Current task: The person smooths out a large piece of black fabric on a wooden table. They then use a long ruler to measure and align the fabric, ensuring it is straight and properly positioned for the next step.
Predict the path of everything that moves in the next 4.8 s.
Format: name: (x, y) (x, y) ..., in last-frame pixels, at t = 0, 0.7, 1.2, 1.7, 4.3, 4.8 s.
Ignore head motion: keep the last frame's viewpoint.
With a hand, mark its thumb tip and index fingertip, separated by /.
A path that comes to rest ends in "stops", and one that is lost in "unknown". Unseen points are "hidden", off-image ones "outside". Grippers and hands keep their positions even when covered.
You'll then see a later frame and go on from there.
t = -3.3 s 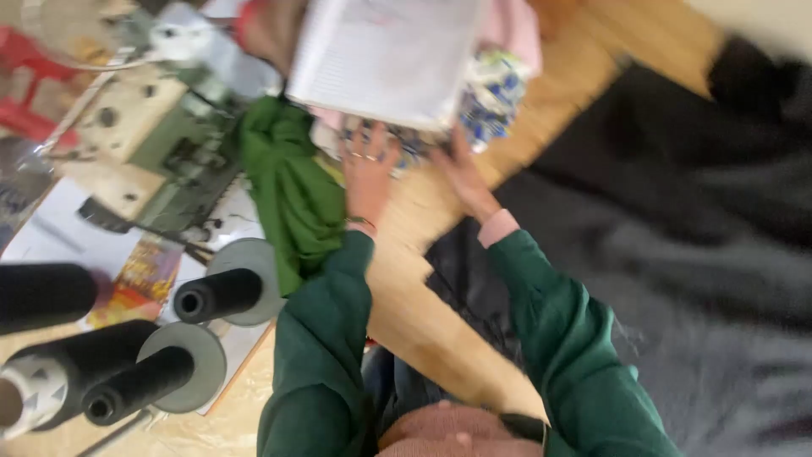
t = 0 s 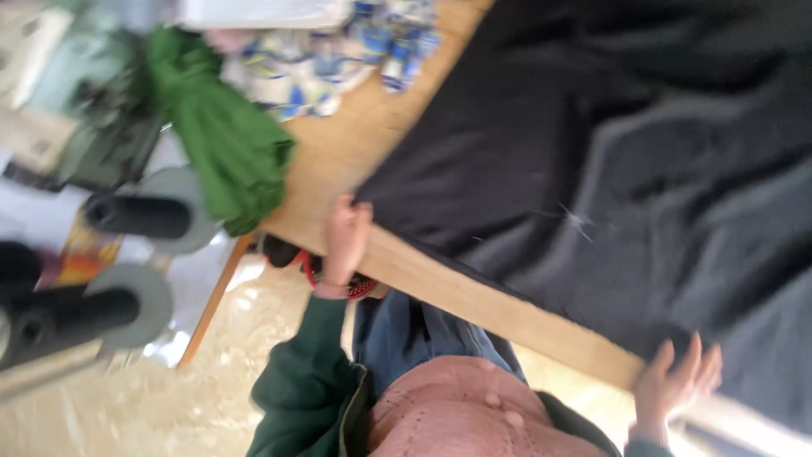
large black crinkled fabric: (647, 165) (623, 192) (630, 186) (610, 176) (647, 213) (662, 203)
right hand: (670, 348)/(696, 339) outside outside outside unknown

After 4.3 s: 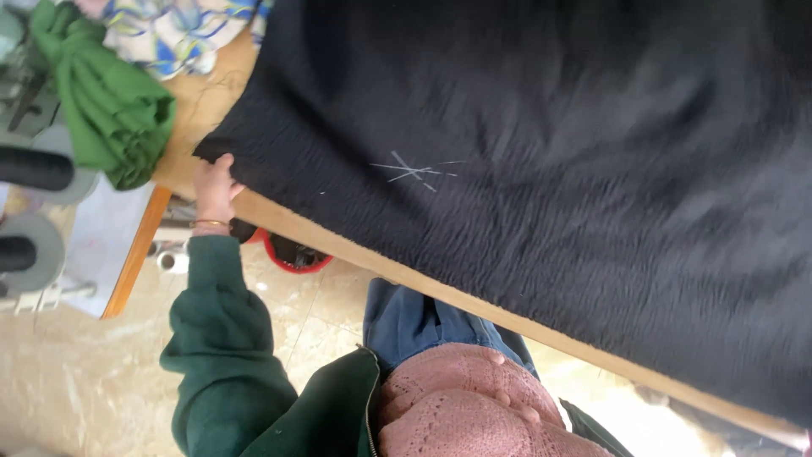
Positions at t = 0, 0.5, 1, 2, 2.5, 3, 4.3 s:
large black crinkled fabric: (558, 146) (555, 128) (569, 171) (582, 196) (575, 193) (577, 198) (566, 206)
left hand: (233, 148)/(214, 155) (235, 171)/(225, 164) (371, 173)/(351, 143) (503, 208)/(503, 169) (509, 258)/(510, 218) (510, 260)/(512, 220) (533, 285)/(530, 278)

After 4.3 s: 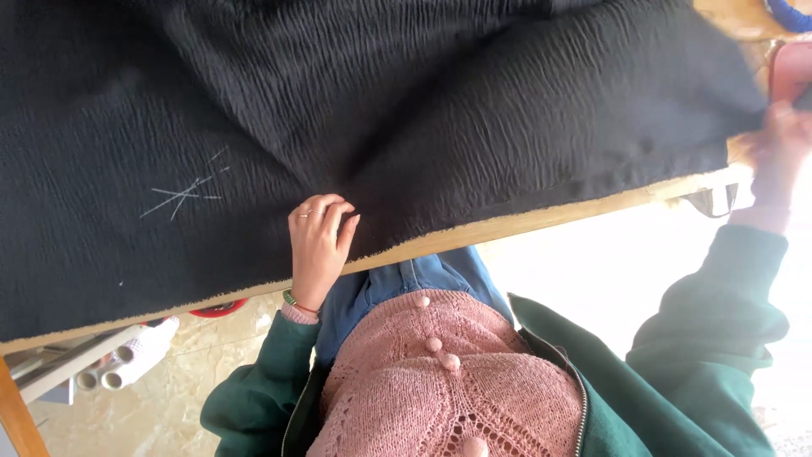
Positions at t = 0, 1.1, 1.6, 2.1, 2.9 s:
large black crinkled fabric: (355, 114) (310, 74) (302, 75) (297, 100) (219, 147)
left hand: (358, 218)/(352, 213) (10, 320)/outside outside outside outside

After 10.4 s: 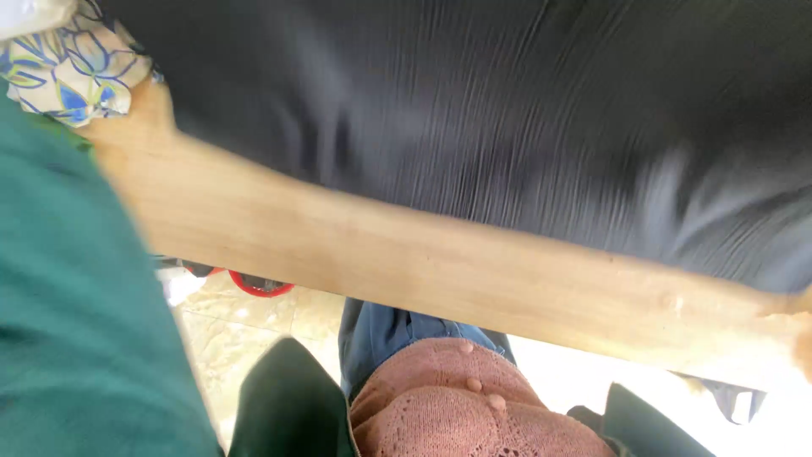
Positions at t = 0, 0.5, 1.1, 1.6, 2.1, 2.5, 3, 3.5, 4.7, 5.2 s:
large black crinkled fabric: hidden hidden (476, 159) (481, 183) (463, 181) (456, 170) (431, 159) (459, 173) (585, 193) (585, 214)

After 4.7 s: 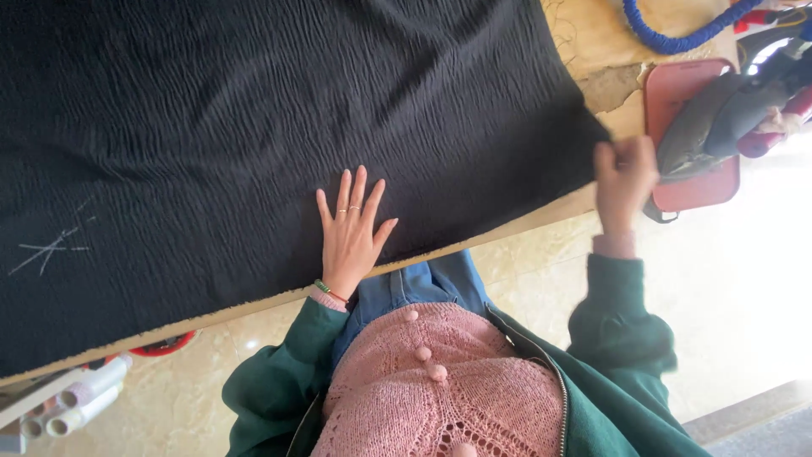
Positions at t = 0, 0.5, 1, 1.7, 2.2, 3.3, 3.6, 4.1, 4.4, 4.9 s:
large black crinkled fabric: (285, 127) (301, 148) (295, 164) (296, 170) (295, 166) (250, 123) (230, 105) (278, 105) (290, 100) (259, 114)
left hand: (397, 220)/(384, 182) (401, 219)/(386, 177) (411, 257)/(404, 245) (414, 253)/(407, 251) (432, 272)/(424, 258) (332, 175)/(293, 143) (326, 179)/(285, 145) (329, 184)/(290, 151) (327, 187)/(286, 156) (286, 232)/(245, 219)
right hand: (603, 146)/(616, 154) (604, 182)/(603, 174) (511, 221)/(505, 212) (500, 233)/(497, 231) (553, 200)/(538, 192) outside outside outside outside (460, 104)/(468, 63)

